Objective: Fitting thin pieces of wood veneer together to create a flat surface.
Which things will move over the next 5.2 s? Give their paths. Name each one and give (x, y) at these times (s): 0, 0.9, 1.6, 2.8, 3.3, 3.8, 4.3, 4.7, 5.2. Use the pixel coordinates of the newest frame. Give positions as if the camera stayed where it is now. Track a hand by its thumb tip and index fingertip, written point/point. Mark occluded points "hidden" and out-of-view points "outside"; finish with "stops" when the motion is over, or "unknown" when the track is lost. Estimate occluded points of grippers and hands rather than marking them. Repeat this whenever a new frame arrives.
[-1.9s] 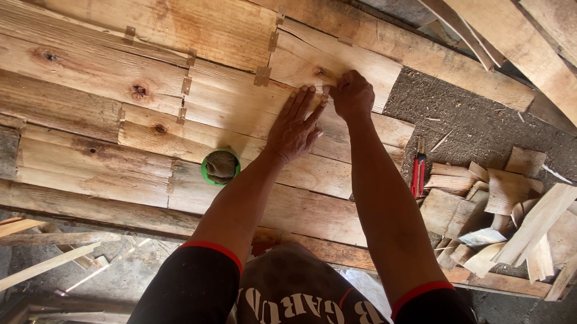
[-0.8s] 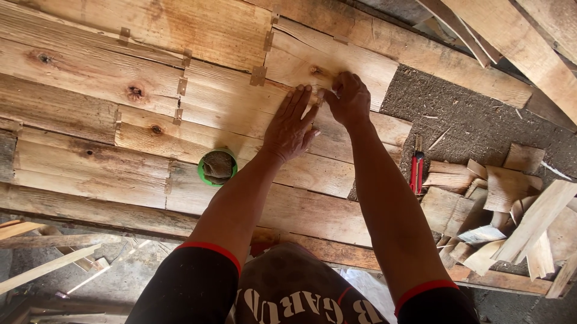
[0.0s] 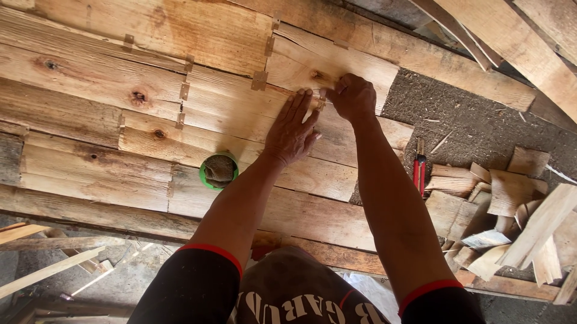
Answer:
left hand: (321, 132)/(317, 105) (319, 133)/(310, 108) (322, 132)/(311, 108) (320, 132)/(309, 110) (320, 130)/(309, 106) (323, 132)/(311, 91) (322, 129)/(305, 97) (295, 225)/(292, 204) (205, 218)/(181, 206)
right hand: (320, 92)/(338, 94) (317, 107)/(336, 85) (316, 107)/(333, 93) (315, 107)/(338, 79) (336, 145)/(339, 141) (345, 225)/(346, 222) (346, 221)/(347, 217) (346, 216)/(348, 212) (309, 225)/(311, 222)

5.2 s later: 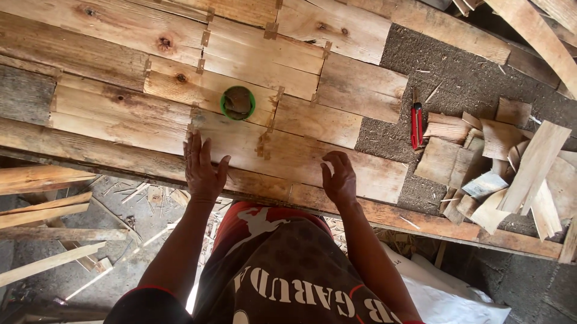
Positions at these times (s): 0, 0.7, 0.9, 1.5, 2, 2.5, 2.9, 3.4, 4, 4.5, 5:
square brownish veneer piece: (444, 163) (444, 163) (444, 163) (444, 163) (444, 163) (452, 165) (460, 167) (477, 170) (484, 171) stops
bunch of thin wood slivers: hidden hidden hidden hidden (423, 147) (423, 147) (423, 147) (423, 147) (418, 146) (423, 147) (466, 160)
left hand: (229, 156)/(210, 138) (230, 173)/(208, 152) (232, 180)/(212, 161) (266, 201)/(251, 182) (276, 202)/(262, 185) (279, 203)/(265, 186) (279, 202)/(264, 186) (279, 204)/(263, 188) (274, 208)/(258, 192) stops
right hand: (323, 164)/(325, 159) (346, 164)/(345, 161) (375, 156)/(382, 149) (403, 164)/(433, 146) (401, 178)/(418, 148) (409, 172)/(410, 153) (418, 173)/(420, 155) (434, 171)/(436, 154) (420, 141)/(416, 139) (429, 147)/(422, 143) (463, 158)/(451, 156)

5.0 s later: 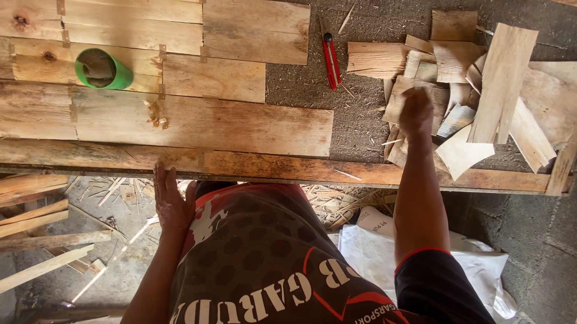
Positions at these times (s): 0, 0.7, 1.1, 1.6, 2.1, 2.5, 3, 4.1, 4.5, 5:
bunch of thin wood slivers: (407, 94) (396, 117) (410, 112) (423, 149) (405, 191) (400, 192) hidden hidden hidden hidden
thin pointed wood splinter: (346, 19) (346, 19) (346, 19) (346, 19) (346, 19) (346, 19) (346, 19) outside hidden hidden
left hand: (194, 181)/(172, 168) (192, 182)/(169, 168) (194, 181)/(173, 168) (194, 182)/(174, 168) (194, 180)/(173, 167) (191, 181)/(170, 167) (184, 188)/(160, 177) (183, 214)/(157, 210) (188, 201)/(164, 193) (201, 184)/(178, 164)
right hand: (416, 96)/(403, 96) (393, 128)/(395, 125) (399, 110)/(402, 113) (383, 127)/(376, 129) (343, 181)/(347, 177) (353, 200)/(353, 198) (358, 32)/(350, 34) outside (347, 30)/(351, 31) (347, 199)/(341, 193)

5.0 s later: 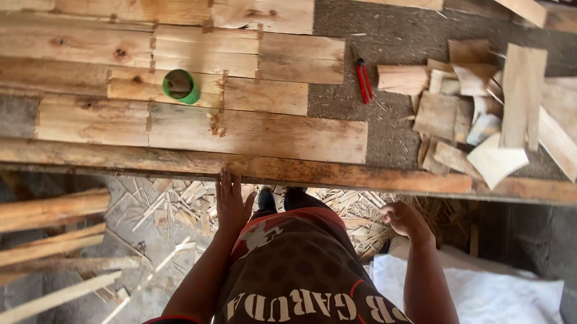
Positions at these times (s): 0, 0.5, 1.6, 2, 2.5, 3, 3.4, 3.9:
long veneer sheet with split end: (523, 96) (523, 96) (491, 97) (500, 100) (485, 79) (370, 103) (311, 78) (280, 67)
left hand: (255, 192)/(238, 173) (244, 191)/(230, 169) (313, 172)/(292, 156) (354, 154)/(339, 131) (397, 136)/(383, 126) (363, 115)/(360, 108) (318, 109)/(310, 101) (294, 97)/(284, 90)
right hand: (386, 215)/(380, 211) (364, 229)/(372, 216) (505, 151)/(497, 150) (533, 146)/(508, 146) (506, 136)/(505, 139) (424, 142)/(423, 139) (396, 111)/(398, 95) (385, 98)/(387, 58)

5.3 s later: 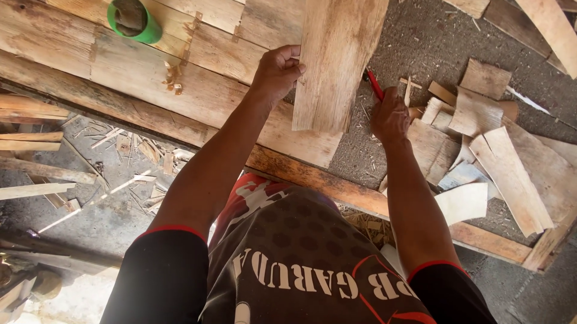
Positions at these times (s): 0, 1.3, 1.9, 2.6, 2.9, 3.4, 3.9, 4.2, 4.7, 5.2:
red utility knife: (375, 86) (416, 131) (376, 142) (373, 165) (371, 163) (357, 164) (361, 161) (364, 158) (367, 165) (367, 165)
long veneer sheet with split end: (335, 54) (383, 70) (341, 67) (347, 60) (346, 63) (349, 64) (355, 60) (358, 61) (356, 66) (393, 18)
left hand: (304, 67)/(305, 50) (350, 91)/(347, 83) (321, 90)/(323, 85) (326, 75)/(323, 64) (321, 80)/(318, 68) (317, 82)/(316, 69) (320, 73)/(321, 58) (310, 50)/(314, 36) (314, 37)/(333, 22) outside
right hand: (380, 100)/(386, 100) (382, 132)/(392, 131) (357, 147)/(364, 147) (361, 171)/(366, 170) (362, 171)/(367, 167) (364, 174)/(363, 167) (359, 174)/(373, 164) (373, 161)/(380, 156) (407, 92)/(402, 93) (429, 58)/(426, 60)

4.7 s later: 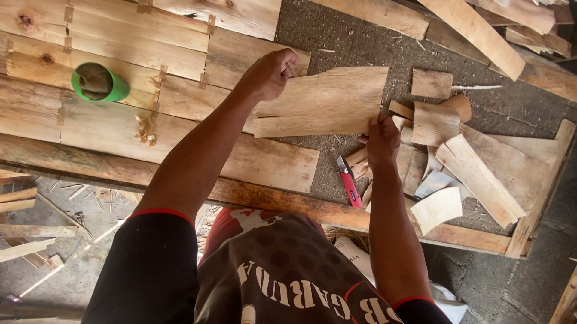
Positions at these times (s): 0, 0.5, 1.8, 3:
long veneer sheet with split end: (323, 102) (350, 45) (333, 31) (330, 33)
left hand: (279, 83)/(294, 67) (260, 39)/(273, 19) (257, 47)/(283, 24) (260, 52)/(280, 34)
right hand: (373, 118)/(369, 118) (388, 80)/(386, 81) (372, 63)/(377, 63) (368, 65)/(374, 62)

